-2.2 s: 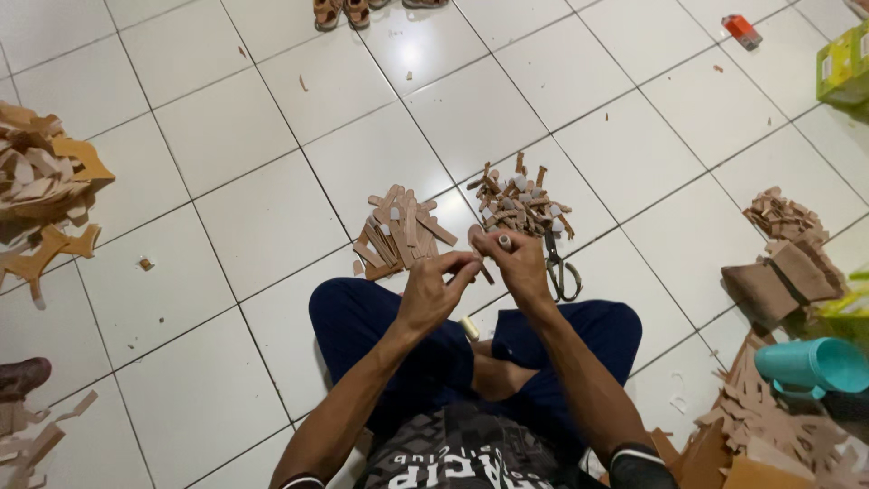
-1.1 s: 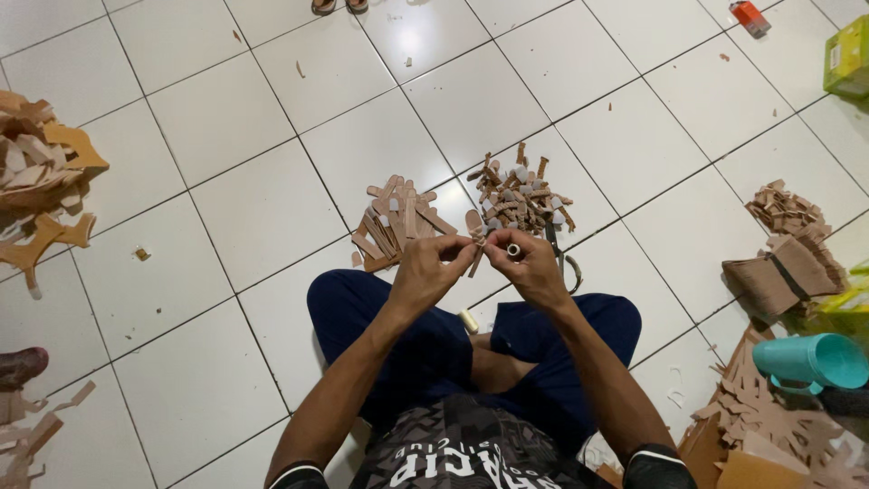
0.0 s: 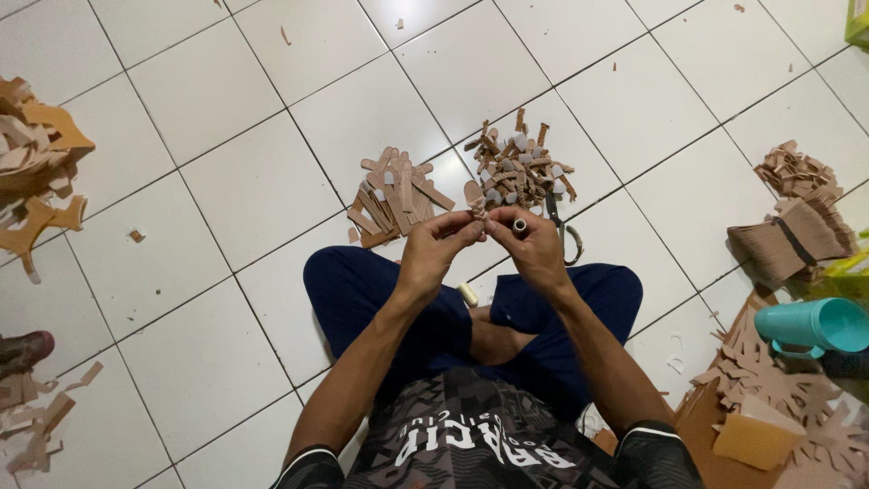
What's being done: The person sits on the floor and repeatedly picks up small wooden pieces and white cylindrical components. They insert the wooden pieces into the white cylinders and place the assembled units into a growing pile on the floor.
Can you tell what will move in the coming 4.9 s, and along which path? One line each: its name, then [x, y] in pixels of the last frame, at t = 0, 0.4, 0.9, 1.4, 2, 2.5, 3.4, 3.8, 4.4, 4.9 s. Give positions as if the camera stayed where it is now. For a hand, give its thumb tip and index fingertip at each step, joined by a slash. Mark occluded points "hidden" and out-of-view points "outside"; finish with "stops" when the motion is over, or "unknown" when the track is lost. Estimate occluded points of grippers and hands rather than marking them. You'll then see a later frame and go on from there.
white thread spool: [519, 225] [518, 228] [506, 217] [518, 220] [501, 248] [506, 240] [509, 243] [514, 237] [513, 232] [504, 226]
left hand: [478, 230]/[482, 217] [476, 229]/[475, 226] [470, 224]/[466, 217] [475, 230]/[476, 225] [466, 234]/[467, 230] [469, 238]/[469, 233] [474, 232]/[475, 222] [478, 235]/[478, 224] [465, 228]/[464, 220] [470, 219]/[470, 215]

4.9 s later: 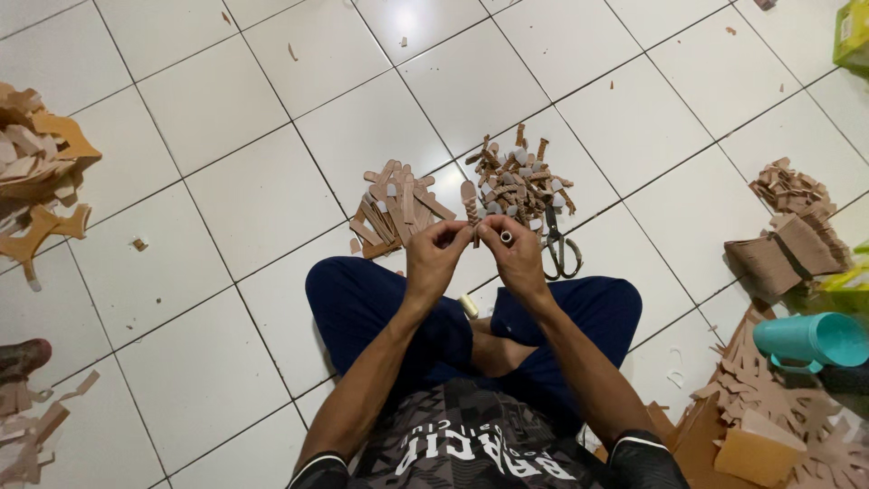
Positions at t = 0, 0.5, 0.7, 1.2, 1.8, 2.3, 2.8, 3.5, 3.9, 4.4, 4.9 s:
tan braided leather strap: [471, 209] [482, 224] [469, 205] [477, 207] [475, 208] [468, 204] [470, 211] [474, 208] [467, 213] stops

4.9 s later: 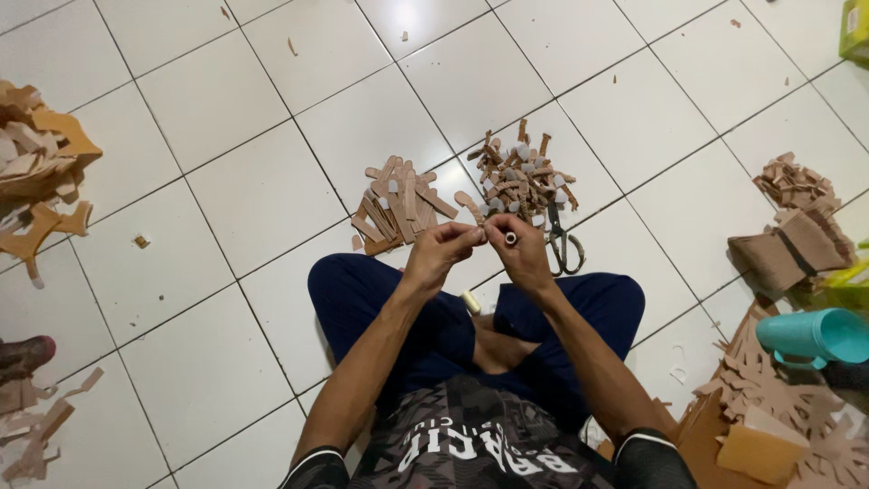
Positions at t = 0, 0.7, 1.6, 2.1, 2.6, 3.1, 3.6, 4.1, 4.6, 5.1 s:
tan braided leather strap: [474, 211] [495, 223] [456, 208] [454, 194] [465, 209] [469, 218] [474, 229] [481, 243] [448, 250] [457, 240]
white thread spool: [511, 239] [523, 240] [493, 211] [489, 199] [501, 224] [497, 256] [510, 263] [529, 273] [510, 296] [520, 291]
left hand: [481, 227]/[487, 230] [496, 231]/[489, 224] [458, 208]/[456, 201] [455, 178]/[461, 181] [460, 206]/[462, 214] [466, 269]/[466, 273] [517, 258]/[512, 258] [477, 254]/[482, 242] [449, 257]/[455, 249] [453, 245]/[460, 244]
right hand: [482, 224]/[483, 221] [502, 227]/[502, 227] [465, 203]/[469, 207] [472, 181]/[466, 193] [480, 200]/[473, 216] [466, 234]/[460, 244] [490, 235]/[483, 238] [491, 255]/[486, 239] [485, 284]/[487, 275] [493, 283]/[494, 273]

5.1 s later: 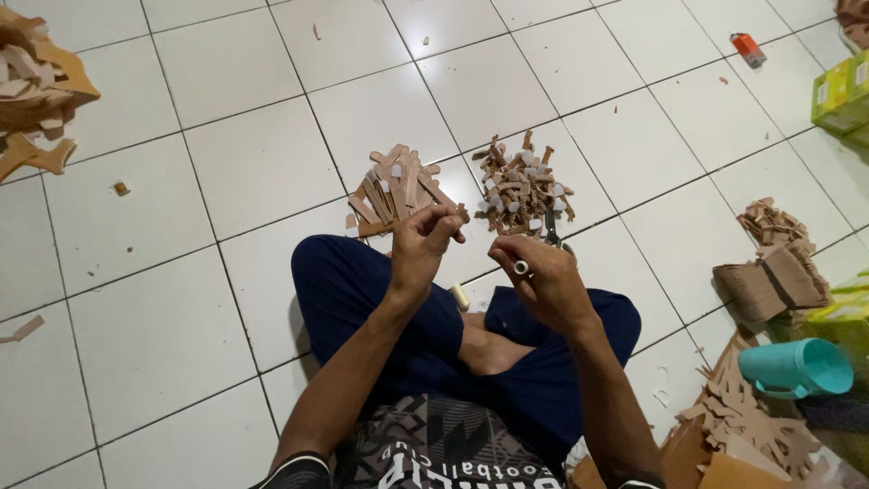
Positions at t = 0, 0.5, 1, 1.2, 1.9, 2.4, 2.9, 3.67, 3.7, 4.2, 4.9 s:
tan braided leather strap: [460, 216] [483, 271] [461, 266] [453, 264] [478, 357] [451, 272] [443, 274] [451, 280] [450, 277] [447, 233] [404, 222]
white thread spool: [521, 268] [505, 242] [490, 294] [497, 273] [495, 279] [501, 288] [462, 293] [474, 305] [475, 303] [478, 286] [470, 308]
left hand: [456, 219]/[462, 222] [484, 269]/[483, 259] [468, 264]/[468, 257] [465, 265]/[464, 255] [474, 368]/[505, 356] [456, 267]/[443, 234] [452, 274]/[437, 230] [454, 280]/[439, 238] [452, 276]/[437, 236] [452, 235]/[442, 227] [427, 212]/[406, 203]
right hand: [494, 256]/[496, 247] [485, 236]/[484, 232] [473, 281]/[469, 272] [478, 263]/[472, 256] [466, 268]/[482, 280] [503, 291]/[493, 285] [466, 300]/[465, 286] [467, 310]/[463, 294] [469, 308]/[465, 291] [471, 299]/[474, 277] [452, 304]/[449, 304]

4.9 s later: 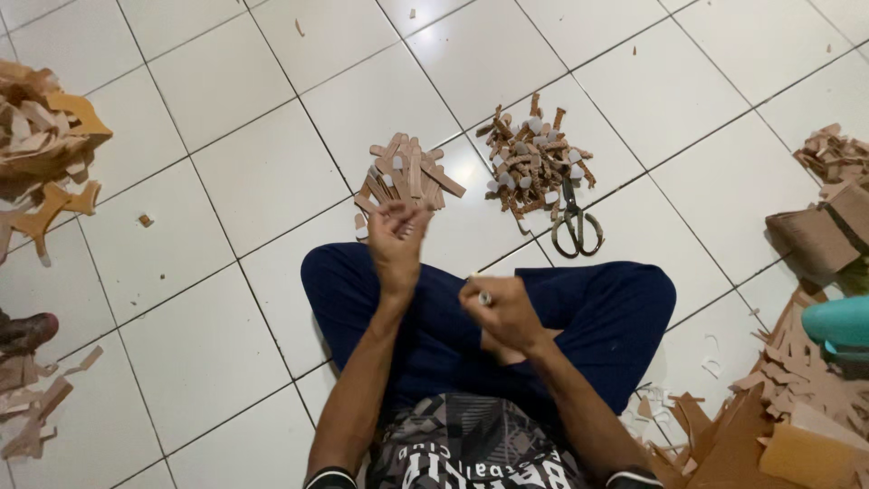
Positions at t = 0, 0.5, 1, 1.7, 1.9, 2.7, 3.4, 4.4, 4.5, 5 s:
tan braided leather strap: [407, 217] [480, 237] [462, 243] [594, 151] stops
white thread spool: [485, 299] [525, 245] [502, 262] [518, 246] [506, 252] [506, 250] [506, 267] [509, 273] [509, 275] [513, 268]
flat tan slit leather strap: hidden hidden hidden hidden hidden [441, 232] [473, 278] [475, 282] [474, 280] [466, 278]
left hand: [426, 207]/[404, 199] [464, 236]/[458, 220] [460, 237]/[474, 238] [400, 186]/[390, 179] [376, 179]/[367, 175] [446, 220]/[446, 216] [469, 270]/[466, 264] [471, 277]/[472, 271] [471, 280]/[473, 271] [463, 270]/[465, 265]
right hand: [465, 297]/[462, 297] [506, 245]/[500, 243] [481, 257]/[479, 255] [490, 225]/[492, 247] [475, 236]/[481, 257] [480, 230]/[474, 246] [486, 269]/[484, 266] [486, 273]/[483, 270] [483, 276]/[481, 273] [488, 268]/[484, 261]

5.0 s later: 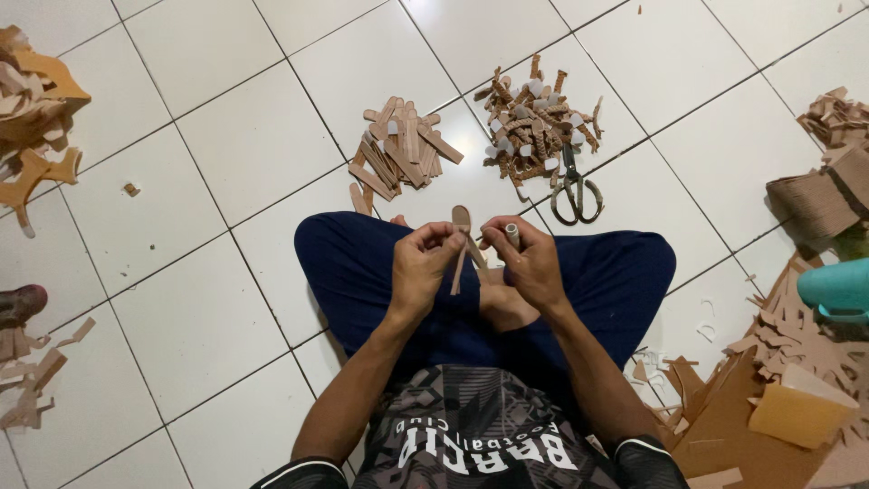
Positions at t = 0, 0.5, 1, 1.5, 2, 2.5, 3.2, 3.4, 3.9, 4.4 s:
white thread spool: [512, 234] [509, 226] [526, 201] [528, 199] [524, 204] stops
flat tan slit leather strap: [464, 244] [475, 227] [492, 209] [492, 200] [490, 197] [494, 201] [492, 197] [491, 199] [499, 208] [493, 198]
left hand: [461, 236]/[463, 231] [473, 227]/[477, 222] [488, 206]/[491, 202] [488, 202]/[489, 187] [489, 203]/[492, 194] [491, 207]/[492, 197] [489, 205]/[492, 203] [488, 206]/[493, 202] [491, 216]/[494, 211] [490, 206]/[492, 200]
right hand: [487, 233]/[483, 227] [491, 228]/[486, 214] [505, 204]/[506, 198] [507, 198]/[499, 195] [499, 207]/[494, 196] [503, 206]/[497, 201] [501, 210]/[498, 194] [501, 210]/[498, 198] [517, 217]/[507, 203] [502, 200]/[500, 192]

